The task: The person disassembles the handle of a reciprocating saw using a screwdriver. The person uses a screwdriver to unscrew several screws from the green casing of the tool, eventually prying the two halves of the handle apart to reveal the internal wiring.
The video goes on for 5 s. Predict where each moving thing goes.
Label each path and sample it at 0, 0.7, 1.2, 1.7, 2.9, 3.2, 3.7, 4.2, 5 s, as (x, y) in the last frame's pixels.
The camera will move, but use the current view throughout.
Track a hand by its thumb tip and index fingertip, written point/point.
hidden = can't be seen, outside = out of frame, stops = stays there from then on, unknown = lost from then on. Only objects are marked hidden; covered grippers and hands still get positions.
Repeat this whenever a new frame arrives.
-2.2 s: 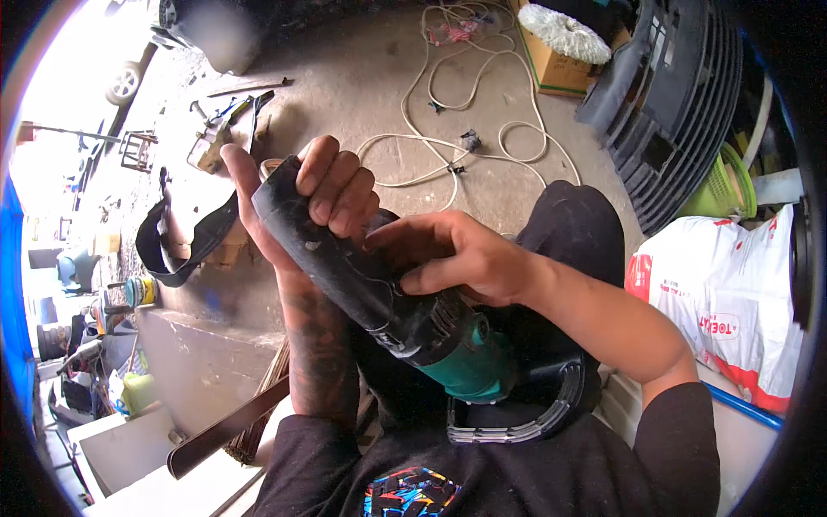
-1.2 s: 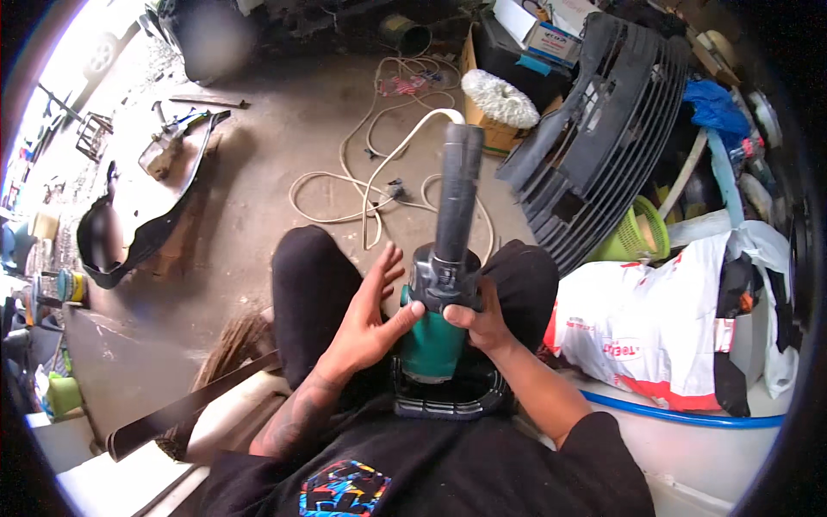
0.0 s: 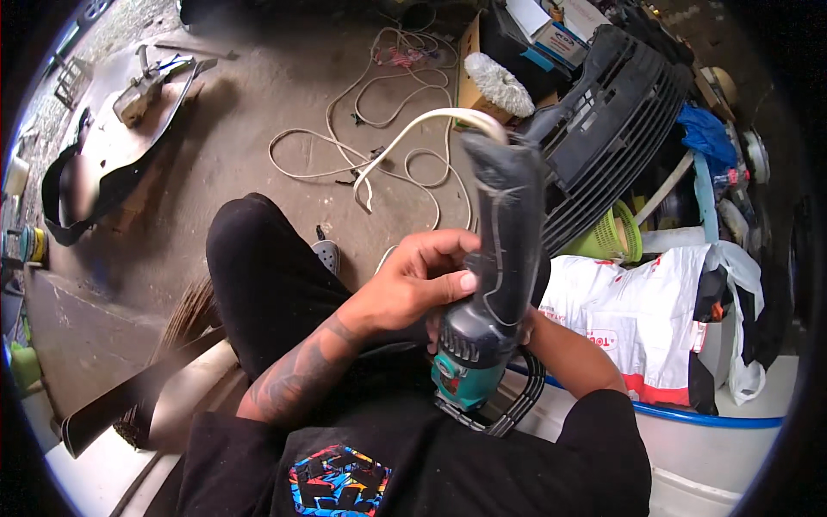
green and black power tool: (481, 323) (386, 372) (387, 384) (381, 370) (355, 259) (335, 272) (348, 255) (353, 268) (363, 258)
left hand: (474, 286)/(490, 264) (327, 434)/(331, 355) (328, 406)/(336, 387) (332, 419)/(330, 358) (294, 134)/(363, 138) (274, 163)/(332, 150) (306, 156)/(319, 195) (332, 230)/(331, 215) (334, 147)/(344, 169)
right hand: (493, 319)/(438, 322) (430, 411)/(386, 364) (436, 421)/(388, 378) (424, 408)/(389, 372) (373, 290)/(377, 272) (365, 316)/(360, 273) (349, 311)/(358, 276) (359, 229)/(342, 224) (394, 230)/(360, 242)

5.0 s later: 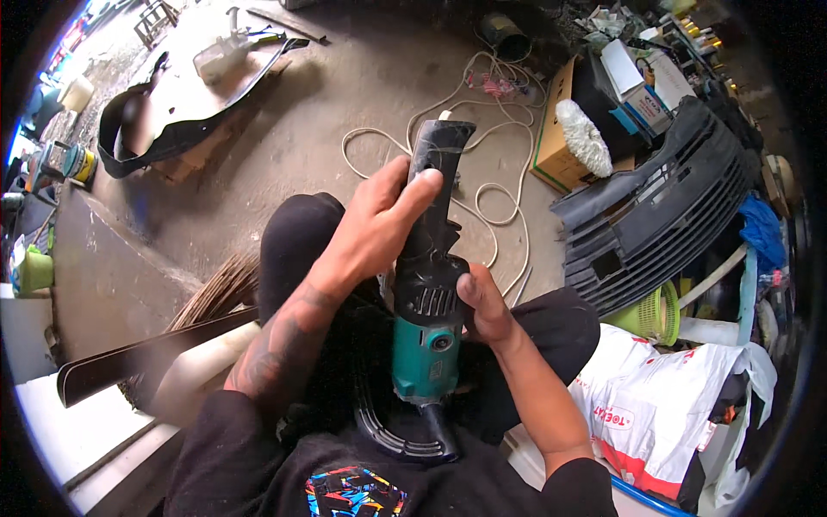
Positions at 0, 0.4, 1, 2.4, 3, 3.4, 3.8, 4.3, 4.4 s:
green and black power tool: (429, 292) (431, 306) (426, 304) (421, 300) (301, 269) (334, 275) (385, 276) (404, 287) (407, 296)
red-handled screwdriver: hidden hidden hidden hidden (507, 306) (539, 309) (578, 313) (652, 318) (662, 308)
left hand: (433, 173)/(434, 196) (444, 154)/(416, 175) (434, 148)/(414, 169) (425, 155)/(413, 172) (279, 148)/(293, 147) (309, 169)/(315, 159) (336, 158)/(388, 178) (398, 177)/(415, 194) (400, 184)/(422, 197)
right hand: (467, 273)/(426, 272) (432, 209)/(414, 210) (429, 237)/(408, 219) (467, 242)/(449, 213) (522, 302)/(532, 293) (493, 312)/(501, 315) (523, 318)/(527, 324) (675, 325)/(673, 318) (703, 307)/(699, 294)

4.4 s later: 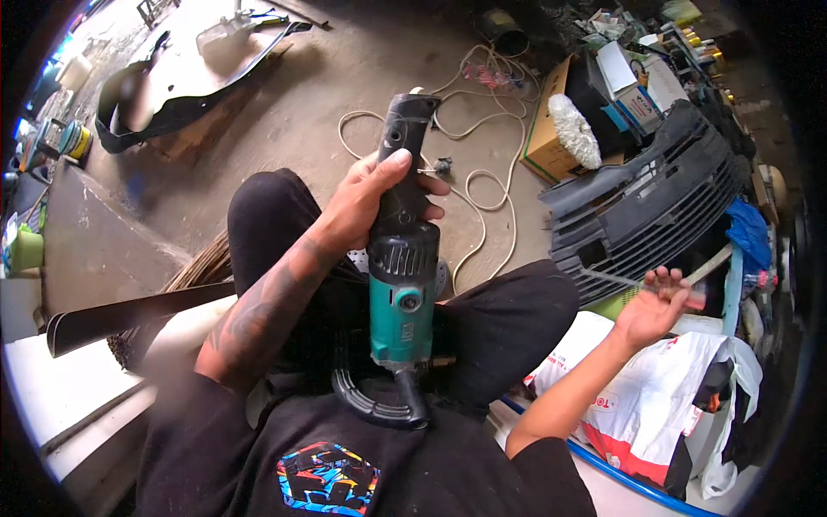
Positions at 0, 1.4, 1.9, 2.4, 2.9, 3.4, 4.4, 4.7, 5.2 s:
green and black power tool: (403, 258) (433, 247) (434, 251) (438, 248) (439, 246) (436, 243) (436, 247) (428, 243) (443, 247)
red-handled screwdriver: (649, 288) (468, 256) (407, 258) (423, 257) (423, 260) (395, 251) (399, 274) (391, 246) (397, 274)
left hand: (403, 150)/(421, 167) (454, 150)/(461, 167) (457, 156)/(458, 173) (459, 156)/(457, 172) (462, 160)/(462, 169) (456, 159)/(453, 171) (455, 160)/(451, 172) (446, 156)/(444, 167) (465, 160)/(460, 172)
right hand: (689, 291)/(685, 279) (582, 335)/(491, 257) (481, 362)/(470, 341) (543, 339)/(515, 328) (551, 319)/(497, 330) (527, 322)/(480, 321) (508, 359)/(482, 308) (517, 258)/(481, 234) (505, 377)/(479, 337)

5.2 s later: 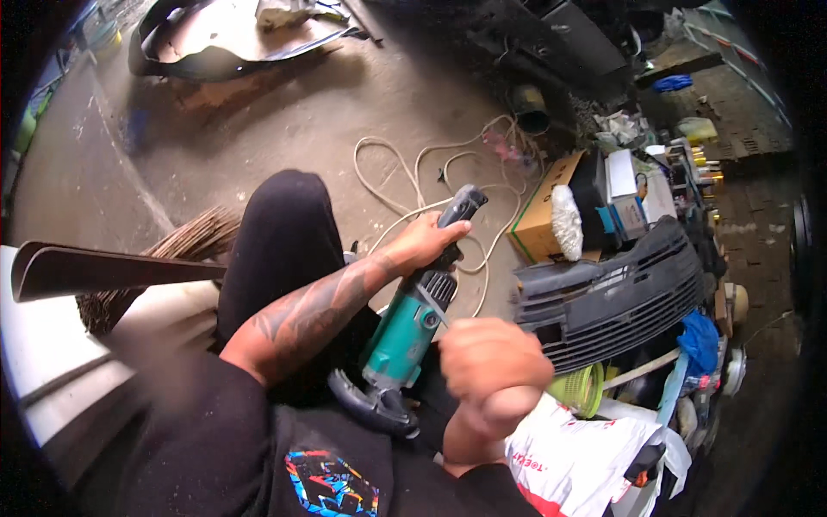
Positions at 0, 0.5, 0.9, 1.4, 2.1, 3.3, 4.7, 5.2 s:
green and black power tool: (426, 295) (421, 277) (373, 276) (396, 311) (406, 279) (380, 274) (417, 284) (442, 327)
red-handled screwdriver: (447, 324) (463, 318) (475, 312) (453, 320) (411, 335) hidden (573, 382) (558, 460)
left hand: (470, 221)/(459, 230) (461, 222)/(452, 230) (434, 207)/(422, 218) (437, 220)/(422, 237) (405, 225)/(414, 230) (451, 181)/(451, 216) (493, 229)/(464, 221) (516, 258)/(505, 213)
right hand: (526, 418)/(492, 386) (436, 426)/(422, 385) (376, 384)/(426, 363) (498, 283)/(474, 274) (384, 359)/(380, 306) (544, 364)/(524, 337) (635, 399)/(591, 406) outside/(621, 498)

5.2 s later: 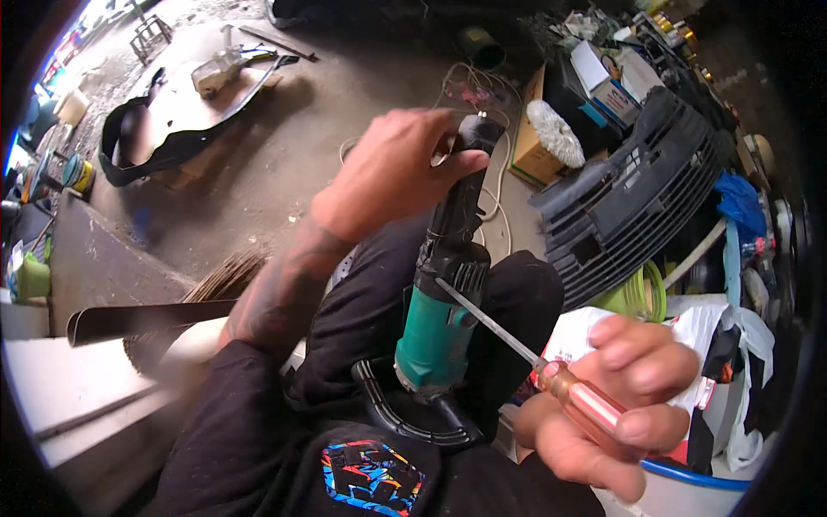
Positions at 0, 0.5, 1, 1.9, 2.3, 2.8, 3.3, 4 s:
green and black power tool: (451, 277) (432, 303) (432, 303) (432, 303) (432, 303) (432, 303) (432, 303) (450, 270)
red-handled screwdriver: (549, 372) (545, 394) (539, 374) (548, 385) (542, 367) (547, 368) (535, 353) (618, 373)
left hand: (477, 181)/(455, 146) (478, 350)/(492, 349) (483, 353)/(494, 343) (468, 330)/(474, 319) (457, 293)/(482, 286) (423, 288)/(463, 262) (443, 300)/(461, 259) (404, 299)/(436, 238)
right hand: outside/(647, 414) (562, 511)/(621, 442) (603, 496)/(570, 486) (528, 410)/(556, 332) (480, 343)/(523, 314) (489, 329)/(495, 315) (463, 328)/(508, 282) (585, 352)/(596, 323)

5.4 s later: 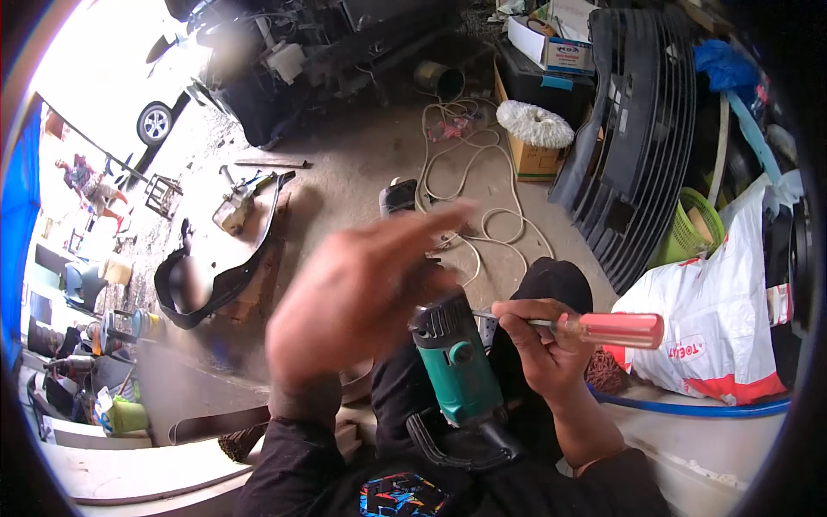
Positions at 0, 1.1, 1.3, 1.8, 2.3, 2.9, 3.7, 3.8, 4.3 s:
red-handled screwdriver: (569, 327) hidden hidden hidden (554, 362) (551, 336) (574, 351) (578, 339) (603, 339)
left hand: (450, 283)/(464, 217) (580, 426)/(650, 373) (568, 399)/(648, 359) (630, 453)/(694, 392) (543, 372)/(603, 277) (508, 339)/(527, 333) (510, 353)/(540, 327) (517, 343)/(534, 320) (530, 340)/(542, 324)
right hand: (504, 325)/(508, 309) (525, 340)/(526, 307) (522, 321)/(519, 288) (538, 348)/(534, 321) (616, 395)/(595, 381) (663, 340)/(604, 355) (593, 383)/(672, 284) (599, 368)/(630, 319) (571, 347)/(604, 303)

